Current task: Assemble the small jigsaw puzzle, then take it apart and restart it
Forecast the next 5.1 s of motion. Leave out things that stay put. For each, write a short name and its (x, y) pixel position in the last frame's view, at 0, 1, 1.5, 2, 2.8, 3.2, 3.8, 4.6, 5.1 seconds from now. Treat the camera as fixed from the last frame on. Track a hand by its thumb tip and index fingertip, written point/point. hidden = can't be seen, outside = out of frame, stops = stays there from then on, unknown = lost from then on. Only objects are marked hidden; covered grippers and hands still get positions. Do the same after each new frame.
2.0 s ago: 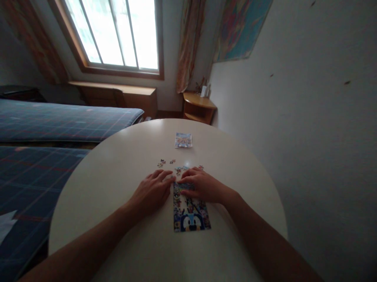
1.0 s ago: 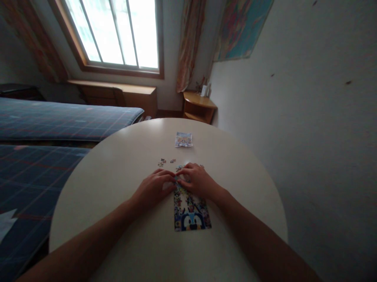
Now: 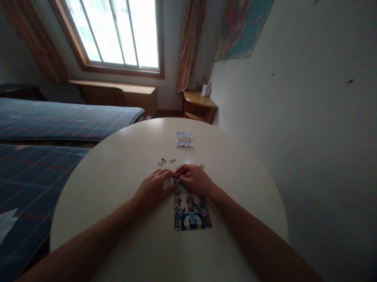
right hand: (179, 177)/(175, 176) (177, 179)/(176, 177) (180, 177)/(179, 176) (180, 177)/(180, 176) (180, 178)/(179, 178) (180, 180)/(178, 181) (181, 181)/(177, 183) (186, 168)/(183, 168) (184, 172)/(184, 171)

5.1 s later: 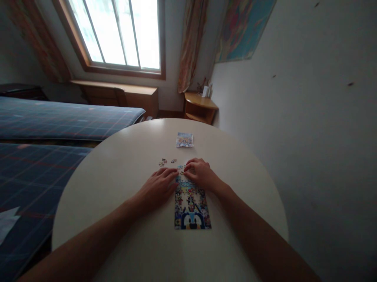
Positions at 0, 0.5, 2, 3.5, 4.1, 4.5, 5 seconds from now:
small blue jigsaw piece: hidden hidden (186, 168) (181, 170) (179, 176) hidden hidden
left hand: (176, 184)/(181, 174) (178, 190)/(182, 176) (179, 190)/(185, 177) (177, 187)/(181, 182) (175, 186)/(179, 182) (178, 188)/(182, 178) (177, 188)/(181, 178)
right hand: (185, 173)/(184, 172) (185, 175)/(184, 173) (189, 170)/(189, 166) (183, 171)/(183, 170) (183, 176)/(181, 177) (191, 170)/(188, 167) (190, 171)/(189, 169)

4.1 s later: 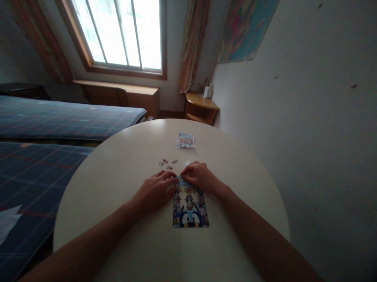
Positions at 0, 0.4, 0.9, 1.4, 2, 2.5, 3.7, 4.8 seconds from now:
small blue jigsaw piece: hidden (191, 167) (188, 170) (188, 174) (188, 176) (186, 176) hidden hidden
left hand: (176, 187)/(179, 182) (178, 189)/(182, 179) (178, 188)/(181, 179) (178, 188)/(181, 179) (177, 188)/(181, 179) (180, 190)/(184, 177) (188, 192)/(191, 178) (187, 192)/(190, 178)
right hand: (183, 176)/(182, 177) (191, 171)/(189, 167) (190, 172)/(190, 169) (189, 176)/(190, 173) (187, 178)/(188, 175) (188, 176)/(187, 176) (199, 174)/(198, 174) (200, 175)/(197, 175)

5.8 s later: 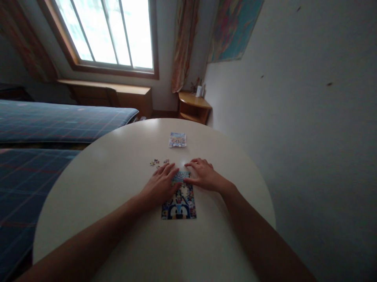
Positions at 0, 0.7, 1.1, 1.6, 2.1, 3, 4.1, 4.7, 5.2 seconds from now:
small pinkish jigsaw piece: (195, 166) (195, 167) (195, 169) (197, 171) (201, 171) (186, 180) (177, 182) stops
left hand: (179, 183)/(179, 170) (178, 181)/(178, 167) (167, 172)/(169, 163) (166, 174)/(167, 165) (154, 168)/(156, 162) (160, 171)/(161, 167) (170, 183)/(176, 179) stops
right hand: (184, 181)/(185, 165) (198, 168)/(194, 167) (197, 171)/(195, 169) (198, 174)/(196, 170) (200, 172)/(201, 170) (187, 182)/(185, 182) (178, 182)/(174, 172) (177, 183)/(172, 169) (177, 182)/(173, 165)

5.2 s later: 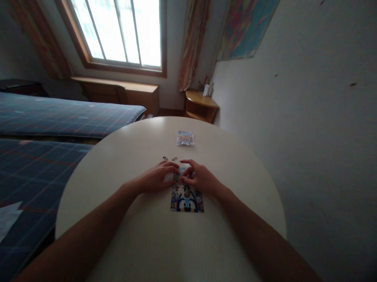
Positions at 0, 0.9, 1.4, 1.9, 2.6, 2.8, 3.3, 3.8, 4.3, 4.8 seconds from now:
small multicolored jigsaw piece: hidden hidden hidden hidden (167, 165) (168, 165) (177, 170) (182, 174) (182, 178) (183, 175)
left hand: (176, 183)/(181, 176) (176, 183)/(180, 177) (175, 183)/(180, 176) (175, 182)/(181, 175) (167, 163)/(168, 165) (168, 165)/(169, 166) (177, 172)/(176, 171) (178, 175)/(180, 175) (174, 174)/(176, 174) (181, 176)/(180, 179)
right hand: (182, 179)/(179, 163) (183, 184)/(176, 166) (181, 184)/(176, 167) (179, 188)/(175, 172) (185, 173)/(183, 163) (185, 173)/(183, 164) (184, 174)/(181, 170) (185, 177)/(183, 177) (185, 181)/(182, 180) (183, 175)/(182, 172)

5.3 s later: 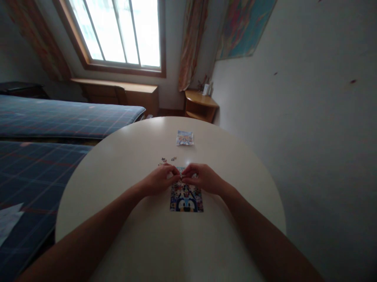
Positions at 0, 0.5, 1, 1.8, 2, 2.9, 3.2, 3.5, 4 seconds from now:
small dark patterned jigsaw piece: (164, 160) (164, 160) (164, 160) (164, 160) (164, 160) (164, 161) (164, 161) (165, 162) (183, 170)
left hand: (179, 176)/(178, 179) (179, 181)/(178, 183) (179, 181)/(178, 181) (180, 185)/(178, 182) (179, 182)/(178, 181) (164, 161)/(165, 158) (165, 162)/(165, 161) (164, 163)/(166, 157) (182, 171)/(177, 157)
right hand: (182, 182)/(182, 176) (185, 184)/(184, 183) (187, 183)/(184, 183) (189, 182)/(186, 183) (187, 183)/(184, 184) (186, 183)/(182, 183) (191, 175)/(187, 174) (191, 175)/(187, 174) (185, 177)/(181, 169)

